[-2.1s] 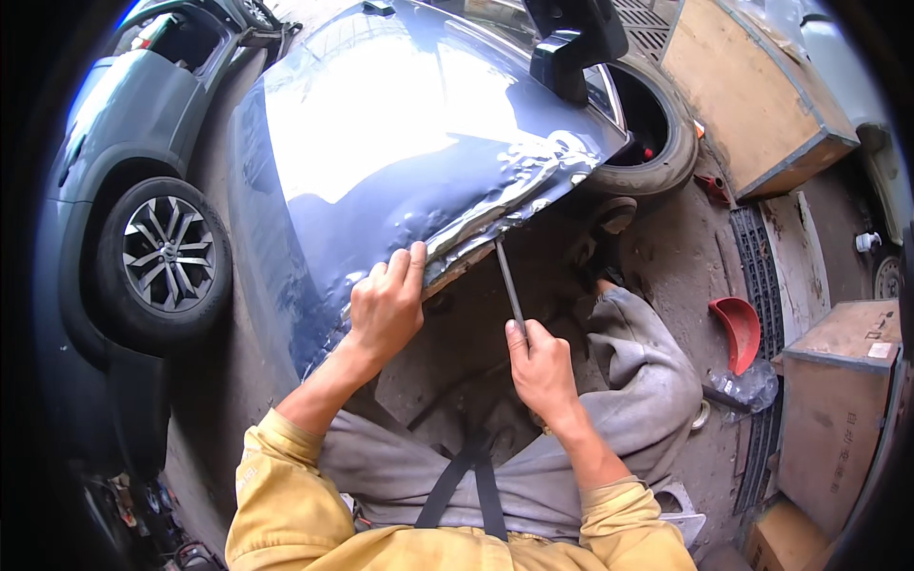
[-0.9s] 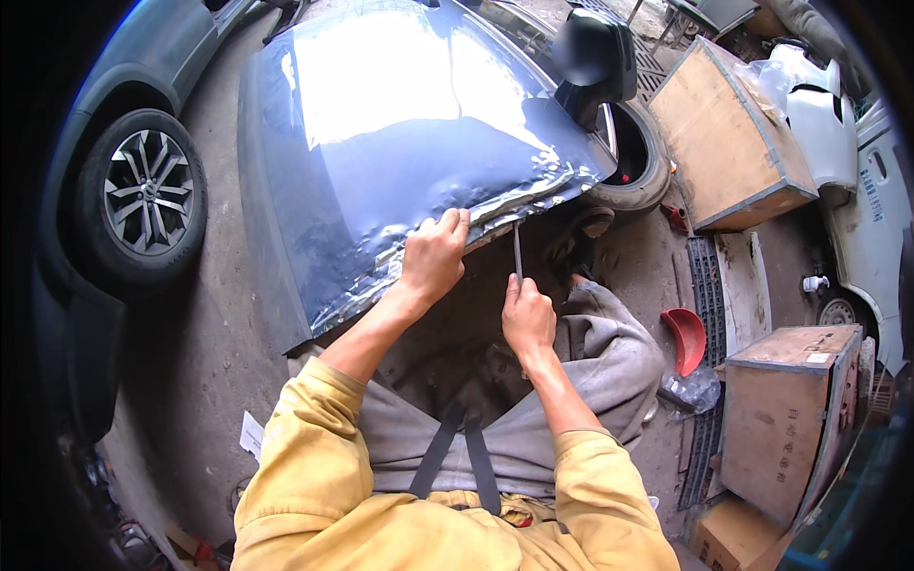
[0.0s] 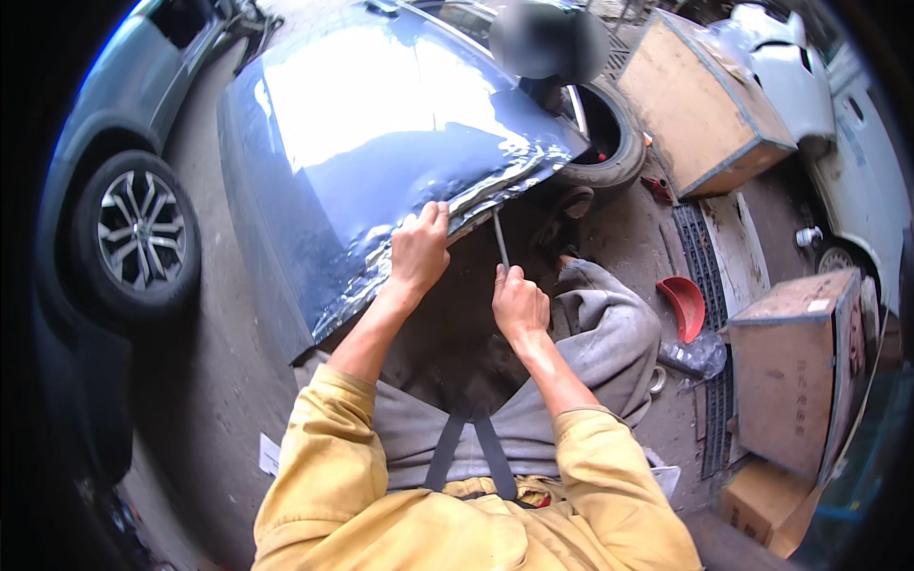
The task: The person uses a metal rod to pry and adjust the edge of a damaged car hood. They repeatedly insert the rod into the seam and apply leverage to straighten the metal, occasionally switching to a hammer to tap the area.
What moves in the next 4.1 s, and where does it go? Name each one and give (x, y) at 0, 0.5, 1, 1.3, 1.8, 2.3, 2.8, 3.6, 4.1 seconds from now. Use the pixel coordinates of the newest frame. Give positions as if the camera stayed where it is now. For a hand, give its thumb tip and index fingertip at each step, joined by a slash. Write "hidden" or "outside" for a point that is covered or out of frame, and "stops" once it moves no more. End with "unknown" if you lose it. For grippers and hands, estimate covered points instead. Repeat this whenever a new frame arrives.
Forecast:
long metal pry rod with handle: (510, 283) (508, 283) (503, 275) (499, 274) (500, 284) (502, 288) (483, 299) (509, 290) (523, 285)
left hand: (433, 236)/(442, 205) (444, 244)/(440, 215) (470, 129)/(462, 109) (473, 132)/(465, 109) (476, 142)/(467, 117) (474, 177)/(473, 149) unknown
right hand: (499, 267)/(511, 285) (497, 324)/(504, 334) (493, 317)/(502, 331) (488, 313)/(497, 327) (494, 314)/(505, 322) (499, 334)/(505, 346) (481, 341)/(488, 348) (507, 333)/(512, 340) (522, 332)/(529, 340)

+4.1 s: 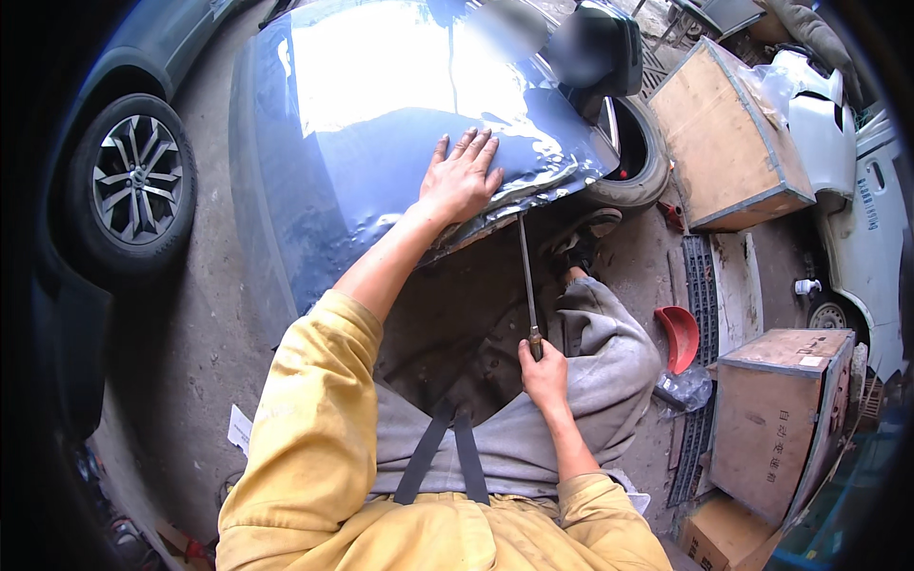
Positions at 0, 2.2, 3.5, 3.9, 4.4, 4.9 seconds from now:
long metal pry rod with handle: (530, 293) (497, 295) (502, 305) (478, 293) (519, 293) (526, 294)
left hand: (500, 172)/(491, 139) (504, 203)/(499, 167) (485, 222)/(482, 187) (485, 223)/(481, 188) (474, 233)/(481, 194) (464, 232)/(480, 196)
right hand: (521, 342)/(527, 350) (482, 342)/(486, 352) (472, 371)/(474, 384) (446, 345)/(444, 360) (515, 342)/(521, 354) (531, 334)/(539, 346)

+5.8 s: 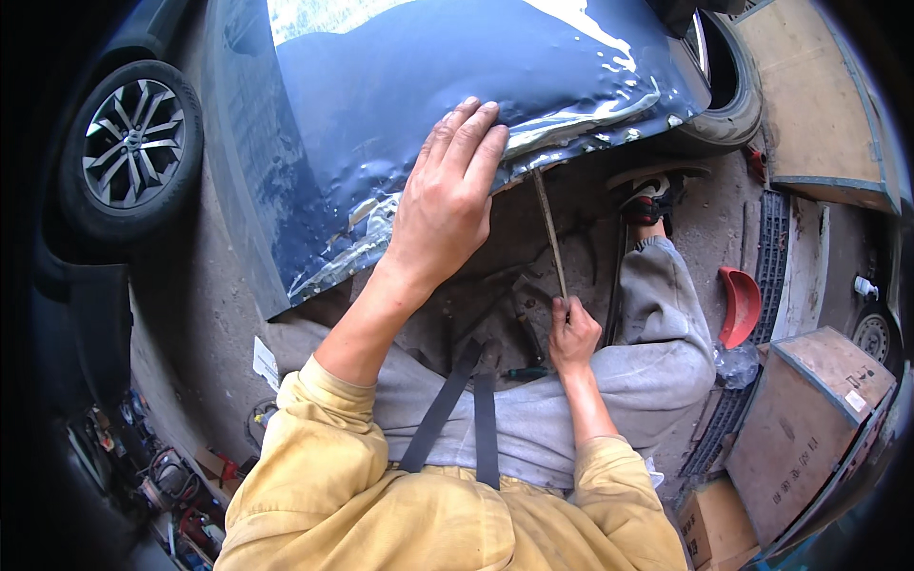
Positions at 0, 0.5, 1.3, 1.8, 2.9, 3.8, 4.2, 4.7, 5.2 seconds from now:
long metal pry rod with handle: (554, 248) (554, 244) (565, 253) (538, 246) (533, 263) (531, 266) (532, 244) (528, 226) (525, 223)
right hand: (553, 298)/(563, 311) (553, 290)/(563, 303) (556, 315)/(560, 319) (518, 302)/(520, 310) (519, 339)/(522, 358) (516, 339)/(519, 356) (515, 301)/(518, 317) (508, 282)/(509, 280) (506, 274)/(516, 257)

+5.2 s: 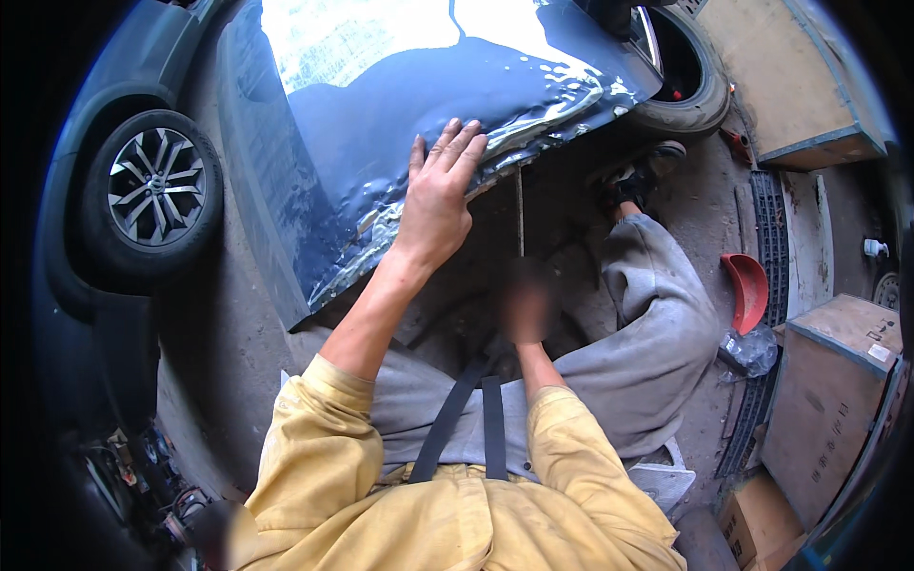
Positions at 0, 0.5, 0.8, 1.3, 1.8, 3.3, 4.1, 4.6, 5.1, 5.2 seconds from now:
left hand: (448, 189)/(481, 137) (449, 187)/(479, 138) (492, 145)/(496, 118) (513, 116)/(501, 98) (506, 111)/(490, 96) (431, 198)/(462, 140) (434, 195)/(473, 141) stops
right hand: (508, 284)/(516, 268) (507, 283)/(517, 270) (515, 284)/(522, 274) (509, 288)/(516, 276) (505, 287)/(513, 274) (496, 286)/(499, 267) (505, 269)/(506, 278) (502, 284)/(501, 301) (510, 298)/(507, 320) (511, 305)/(505, 329)

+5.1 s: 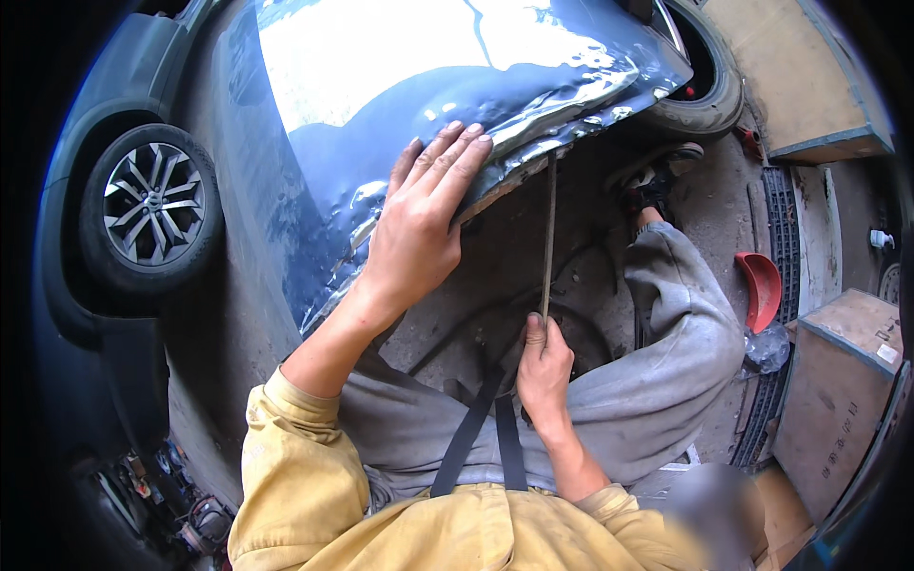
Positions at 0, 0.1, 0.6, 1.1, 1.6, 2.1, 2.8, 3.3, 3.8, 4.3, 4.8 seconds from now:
long metal pry rod with handle: (548, 254) (549, 260) (537, 255) (525, 255) (516, 245) (510, 253) (509, 280) (550, 298) (604, 282) (600, 268) (661, 278)
dented blue car door panel: (414, 79) (414, 79) (414, 79) (414, 79) (414, 79) (414, 79) (393, 62) (391, 77) (438, 53) stops
left hand: (444, 201)/(489, 139) (444, 201)/(489, 139) (447, 196)/(488, 137) (447, 201)/(493, 141) (441, 204)/(492, 143) (432, 235)/(459, 168) (252, 268)/(283, 270) (274, 302)/(308, 291) (327, 306)/(370, 307) (331, 314)/(364, 312) (323, 319)/(353, 316)
right hand: (533, 316)/(529, 338) (534, 324)/(528, 348) (523, 316)/(524, 334) (505, 308)/(505, 327) (499, 288)/(496, 302) (487, 305)/(482, 327) (503, 290)/(494, 305) (547, 298)/(527, 321) (600, 276)/(580, 298) (595, 270)/(583, 283) (647, 302)/(628, 307)

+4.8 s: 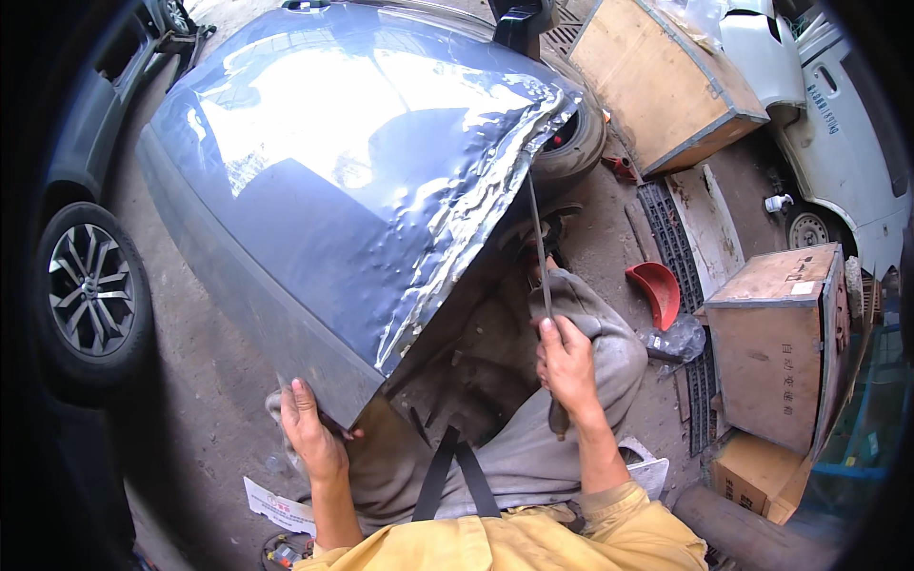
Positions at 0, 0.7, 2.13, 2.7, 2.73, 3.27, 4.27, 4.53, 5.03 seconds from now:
long metal pry rod with handle: (547, 300) (525, 300) (523, 271) (530, 264) (530, 264) (524, 253) (525, 257) (530, 257) (510, 253)
dented blue car door panel: (357, 157) (360, 159) (360, 153) (378, 149) (380, 149) (385, 148) (389, 146) (382, 147) (381, 150)
left hand: (289, 382)/(310, 380) (295, 380)/(312, 378) (328, 376)/(327, 381) (324, 386)/(322, 389) stops
right hand: (540, 319)/(528, 329) (515, 314)/(508, 323) (514, 276)/(505, 282) (528, 262)/(527, 258) (529, 262)/(528, 258) (519, 261)/(523, 251) (521, 276)/(523, 266) (530, 273)/(528, 263) (503, 270)/(510, 260)

